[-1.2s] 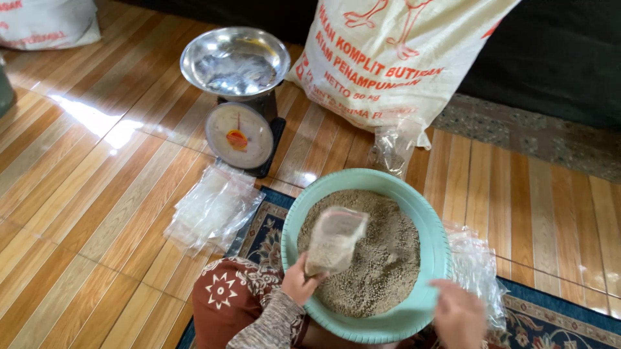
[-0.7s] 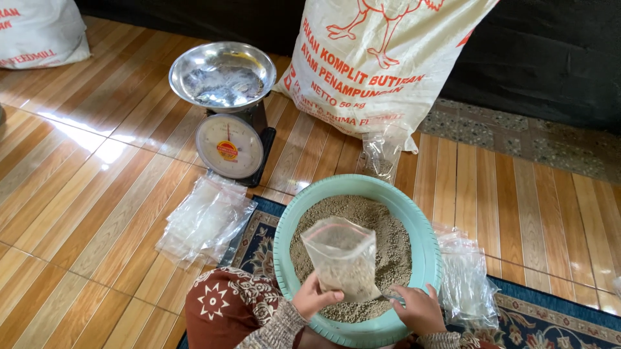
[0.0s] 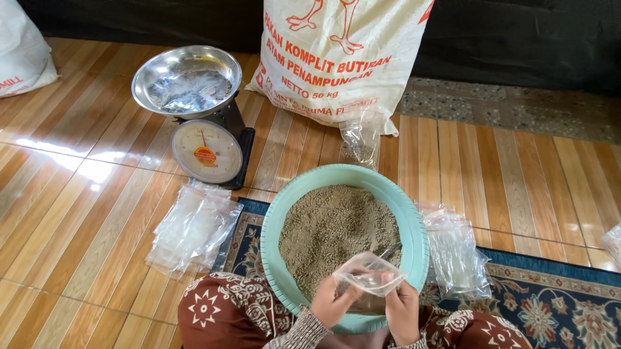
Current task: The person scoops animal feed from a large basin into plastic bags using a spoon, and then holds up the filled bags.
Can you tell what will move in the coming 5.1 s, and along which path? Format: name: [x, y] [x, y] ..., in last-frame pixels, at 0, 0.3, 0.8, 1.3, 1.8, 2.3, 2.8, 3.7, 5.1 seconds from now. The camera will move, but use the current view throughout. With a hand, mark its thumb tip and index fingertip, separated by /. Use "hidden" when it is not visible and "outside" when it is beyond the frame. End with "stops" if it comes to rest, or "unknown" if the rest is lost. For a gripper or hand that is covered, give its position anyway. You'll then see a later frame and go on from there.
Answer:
clear zip bag of feed: [367, 283] [370, 278] [360, 275] [351, 277] [360, 275] [348, 267] [348, 266] [344, 274] [347, 278]
left hand: [362, 289]/[368, 275] [353, 275]/[357, 270] [339, 260]/[350, 268] [326, 250]/[329, 246] [351, 321]/[345, 271] [343, 305]/[341, 277] [342, 291]/[342, 269] [326, 267]/[334, 267] [325, 268]/[330, 271]
right hand: [384, 281]/[374, 279] [397, 272]/[383, 278] [392, 271]/[370, 267] [357, 316]/[361, 293] [361, 318]/[364, 296] [363, 312]/[366, 286] [366, 286]/[365, 269] [371, 270]/[355, 281] [370, 276]/[358, 279]

